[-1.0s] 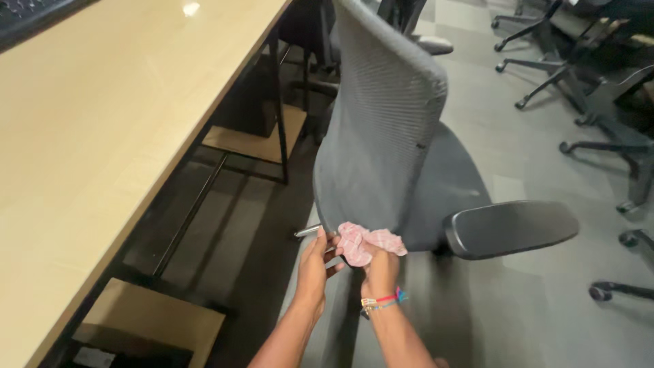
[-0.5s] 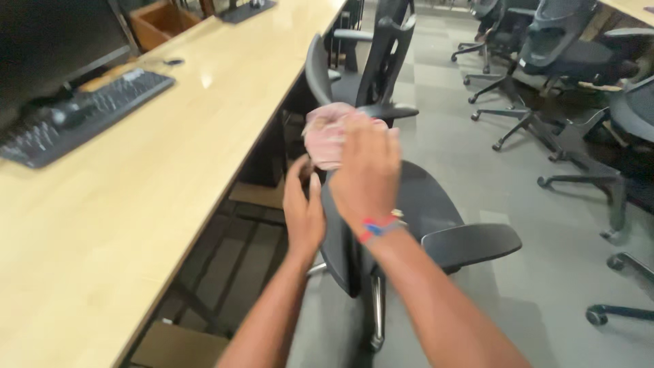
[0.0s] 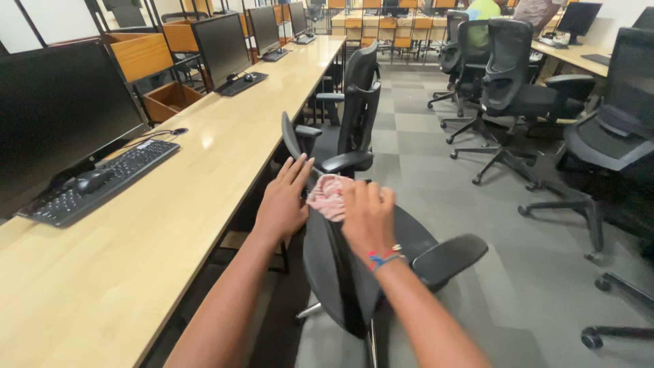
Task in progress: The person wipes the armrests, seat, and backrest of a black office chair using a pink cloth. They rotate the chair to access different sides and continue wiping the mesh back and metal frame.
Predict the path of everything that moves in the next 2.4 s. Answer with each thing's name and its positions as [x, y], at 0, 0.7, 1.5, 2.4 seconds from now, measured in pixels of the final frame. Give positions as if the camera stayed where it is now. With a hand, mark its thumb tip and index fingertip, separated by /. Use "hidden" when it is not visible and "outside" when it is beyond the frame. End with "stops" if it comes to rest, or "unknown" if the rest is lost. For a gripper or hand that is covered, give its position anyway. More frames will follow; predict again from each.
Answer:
black mesh office chair: [358, 266] [377, 257] [390, 246] [385, 249]
pink cloth: [330, 196] [457, 185] [477, 169] [469, 172]
left hand: [302, 202]/[311, 159] [342, 184]/[334, 180] [370, 189]/[352, 187] [338, 178]/[332, 185]
right hand: [345, 199]/[344, 184] [444, 187]/[470, 185] [465, 172]/[473, 176] [458, 174]/[477, 178]

